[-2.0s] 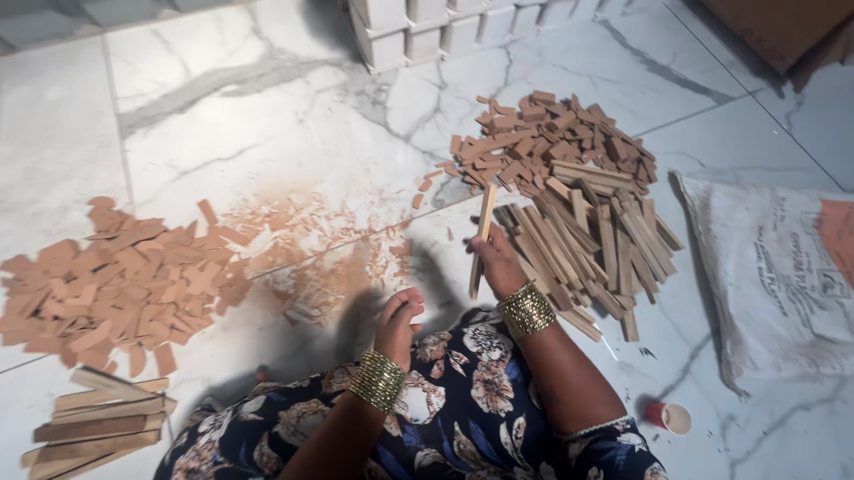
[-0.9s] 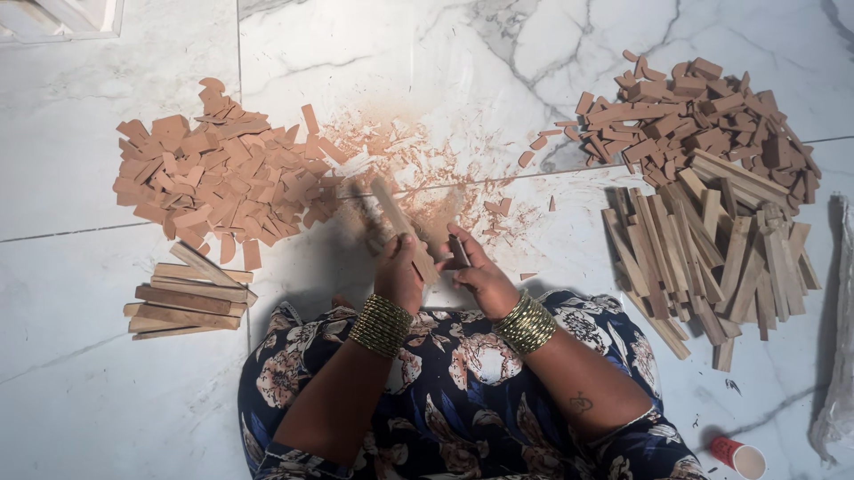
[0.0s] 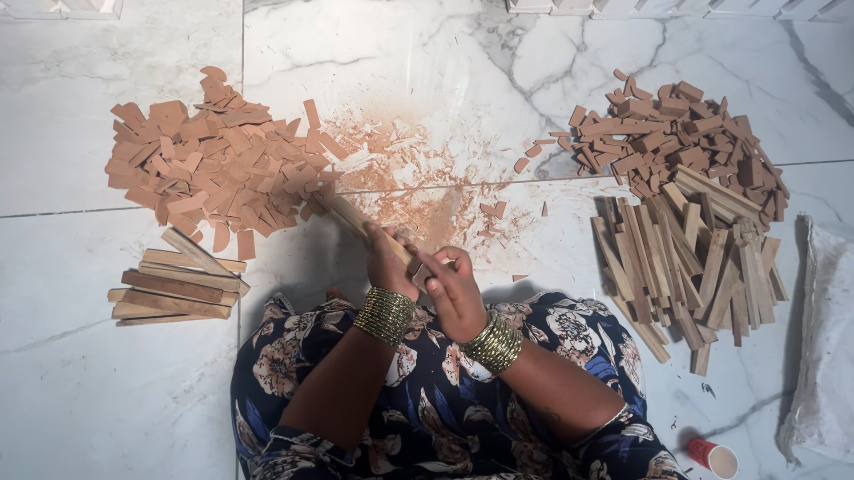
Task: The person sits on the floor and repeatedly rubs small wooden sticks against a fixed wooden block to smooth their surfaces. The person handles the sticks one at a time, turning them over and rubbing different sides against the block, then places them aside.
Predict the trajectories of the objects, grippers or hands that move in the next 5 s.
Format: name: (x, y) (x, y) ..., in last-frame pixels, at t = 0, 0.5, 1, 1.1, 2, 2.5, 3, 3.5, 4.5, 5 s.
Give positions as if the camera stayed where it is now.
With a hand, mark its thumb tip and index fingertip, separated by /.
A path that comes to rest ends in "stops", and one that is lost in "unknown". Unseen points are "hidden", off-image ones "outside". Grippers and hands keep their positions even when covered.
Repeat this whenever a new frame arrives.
light wooden stick: (370, 231) (362, 244) (362, 243) (362, 237) (366, 235) (373, 229) (375, 236) (375, 231) (430, 245) (417, 237)
small piece of sandpaper: (422, 263) (425, 254) (420, 259) (434, 251) (414, 268) (410, 271) (412, 261) (417, 270) (429, 232) (424, 244)
left hand: (366, 226)/(392, 234) (349, 234)/(373, 236) (354, 232)/(379, 238) (352, 229)/(376, 236) (360, 230)/(381, 239) (365, 227)/(386, 232) (366, 224)/(383, 231) (379, 224)/(381, 219) (399, 230)/(440, 227) (399, 231)/(428, 219)
right hand: (434, 279)/(424, 254) (432, 264)/(423, 244) (430, 267)/(419, 250) (436, 257)/(427, 240) (424, 277)/(412, 261) (417, 284)/(405, 267) (421, 275)/(414, 251) (430, 278)/(421, 263) (435, 246)/(429, 233) (432, 263)/(424, 253)

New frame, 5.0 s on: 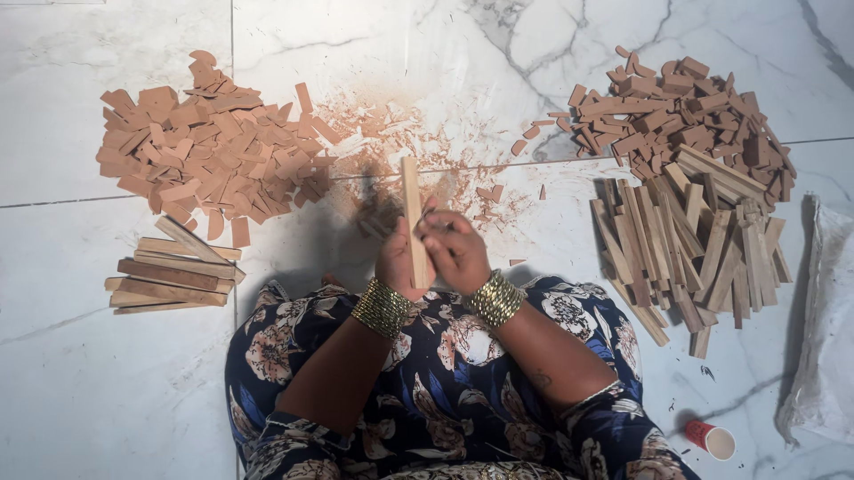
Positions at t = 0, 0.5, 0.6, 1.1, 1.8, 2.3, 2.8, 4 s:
light wooden stick: (414, 223) (401, 224) (412, 233) (396, 230) (407, 200) (438, 237) (444, 257) (447, 248)
small piece of sandpaper: (419, 229) (410, 264) (417, 232) (410, 265) (414, 255) (436, 235) (461, 203) (461, 190)
left hand: (395, 217)/(424, 204) (375, 223)/(404, 204) (373, 230)/(400, 209) (382, 234)/(404, 216) (397, 228)/(415, 215) (410, 234)/(445, 248) (411, 237)/(449, 265) (432, 248)/(442, 259)
right hand: (428, 249)/(420, 238) (421, 264)/(412, 257) (423, 257)/(416, 251) (420, 262)/(414, 257) (422, 268)/(416, 258) (449, 242)/(441, 231) (452, 228)/(444, 223) (459, 209)/(453, 199)

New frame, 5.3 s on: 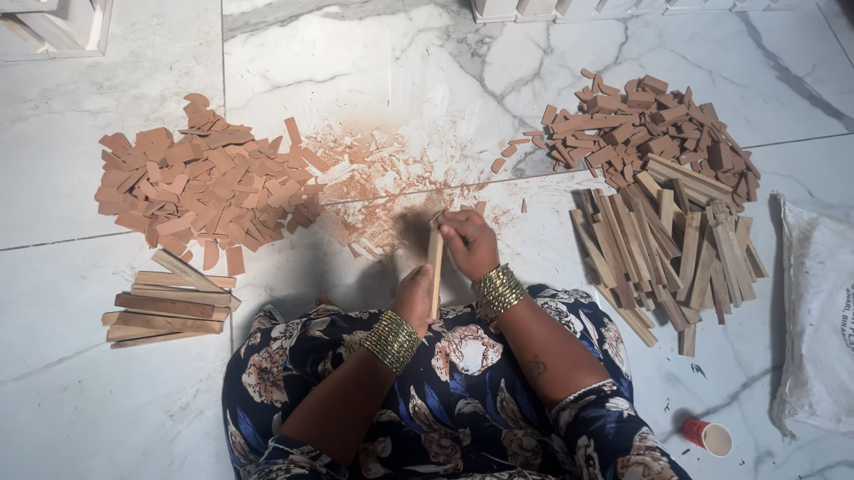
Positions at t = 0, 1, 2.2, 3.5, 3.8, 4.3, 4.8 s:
light wooden stick: (435, 264) (392, 241) (379, 234) (414, 242) (415, 245) (432, 257) (433, 260)
small piece of sandpaper: (438, 220) (399, 279) (402, 281) (415, 231) (411, 236) (432, 238) (443, 223)
left hand: (420, 261)/(432, 270) (387, 245)/(402, 256) (364, 239)/(397, 219) (396, 242)/(421, 225) (405, 244)/(426, 231) (431, 292)/(442, 266) (425, 296)/(439, 267)
right hand: (439, 239)/(431, 231) (415, 281)/(408, 277) (412, 276)/(405, 270) (421, 255)/(416, 248) (419, 254)/(415, 246) (441, 246)/(435, 239) (444, 241)/(438, 235)

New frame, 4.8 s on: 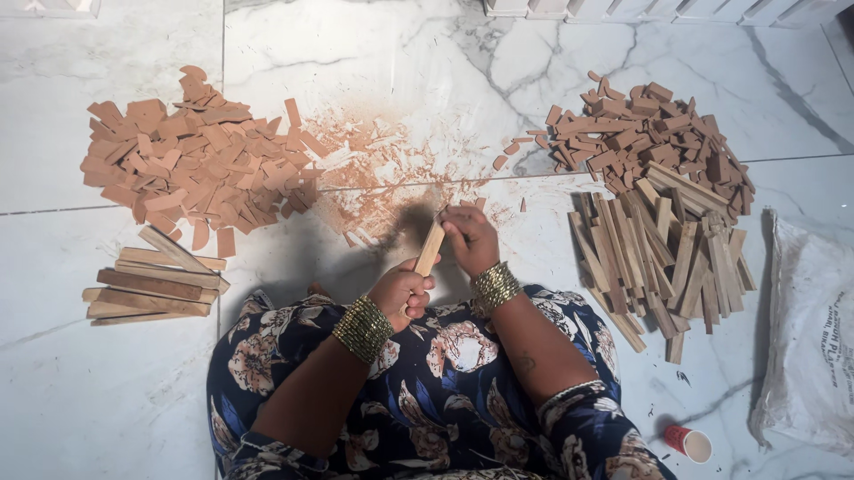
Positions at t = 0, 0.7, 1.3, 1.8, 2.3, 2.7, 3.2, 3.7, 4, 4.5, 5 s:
light wooden stick: (428, 253) (425, 255) (403, 234) (407, 239) (423, 262) (423, 264) (422, 267) (394, 241) (368, 209) (390, 228) (392, 233)
small piece of sandpaper: (440, 217) (438, 214) (403, 265) (402, 274) (426, 214) (429, 210) (430, 215) (395, 254) (401, 274) (398, 249) (395, 252)
left hand: (418, 290)/(434, 261) (416, 291)/(431, 262) (393, 237)/(405, 243) (402, 235)/(415, 246) (411, 246)/(428, 257) (411, 251)/(421, 267) (409, 252)/(421, 265) (387, 238)/(401, 251) (367, 220)/(374, 204) (376, 217)/(393, 209) (376, 220)/(404, 207)
right hand: (441, 235)/(435, 229) (438, 234)/(432, 228) (424, 275)/(417, 269) (426, 264)/(418, 260) (433, 231)/(428, 228) (433, 230)/(426, 225) (432, 232)/(427, 227) (414, 260)/(406, 259) (414, 282)/(405, 281) (405, 263)/(399, 256) (403, 268)/(398, 260)

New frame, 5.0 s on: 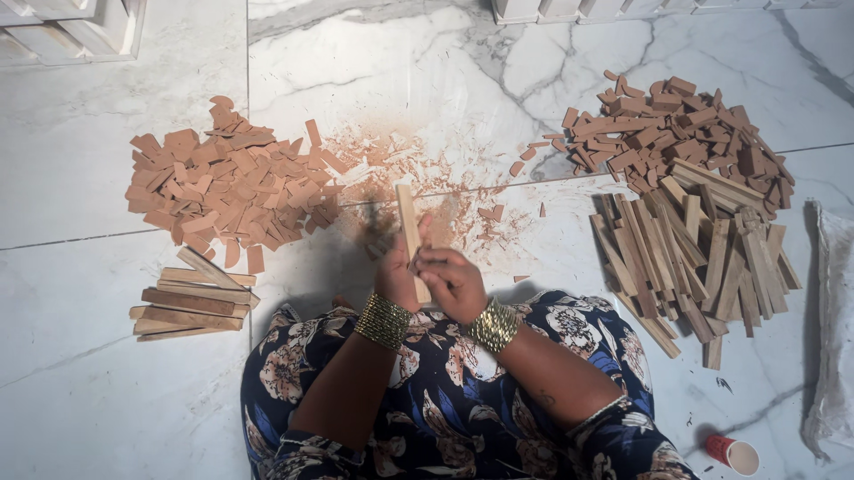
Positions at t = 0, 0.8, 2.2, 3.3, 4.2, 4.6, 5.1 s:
light wooden stick: (412, 244) (411, 243) (398, 236) (435, 266) (403, 239) (396, 238) (434, 275)
small piece of sandpaper: (415, 263) (413, 253) (438, 264) (440, 231) (423, 260) (412, 287) (429, 231)
left hand: (396, 231)/(423, 218) (397, 241)/(406, 226) (387, 234)/(402, 230) (423, 261)/(433, 279) (388, 231)/(410, 239) (394, 237)/(397, 212) (414, 254)/(441, 242)
right hand: (424, 278)/(419, 270) (422, 271)/(416, 264) (444, 273)/(438, 267) (444, 245)/(438, 237) (429, 276)/(419, 270) (423, 298)/(414, 291) (430, 259)/(437, 217)

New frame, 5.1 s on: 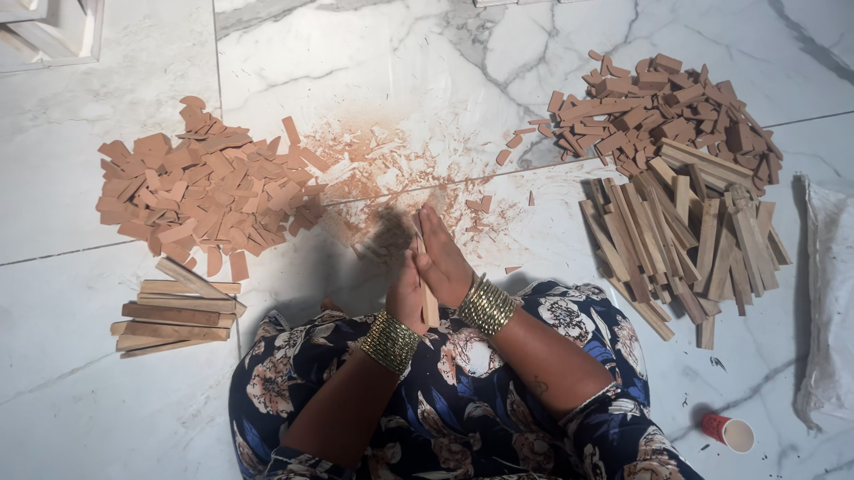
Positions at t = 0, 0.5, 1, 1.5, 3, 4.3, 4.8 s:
light wooden stick: (424, 271) (381, 252) (382, 232) (435, 269) (426, 255) (456, 263) (408, 233)
small piece of sandpaper: (416, 227) (391, 283) (396, 275) (429, 219) (423, 242) (460, 221) (415, 256)
left hand: (403, 250)/(430, 236) (374, 233)/(368, 212) (374, 226)/(390, 216) (430, 247)/(444, 244) (398, 241)/(427, 225) (445, 245)/(458, 229) (395, 217)/(413, 220)
right hand: (419, 256)/(424, 211) (398, 324)/(388, 274) (416, 295)/(404, 258) (436, 248)/(431, 208) (429, 278)/(431, 229) (446, 240)/(460, 206) (418, 283)/(419, 241)

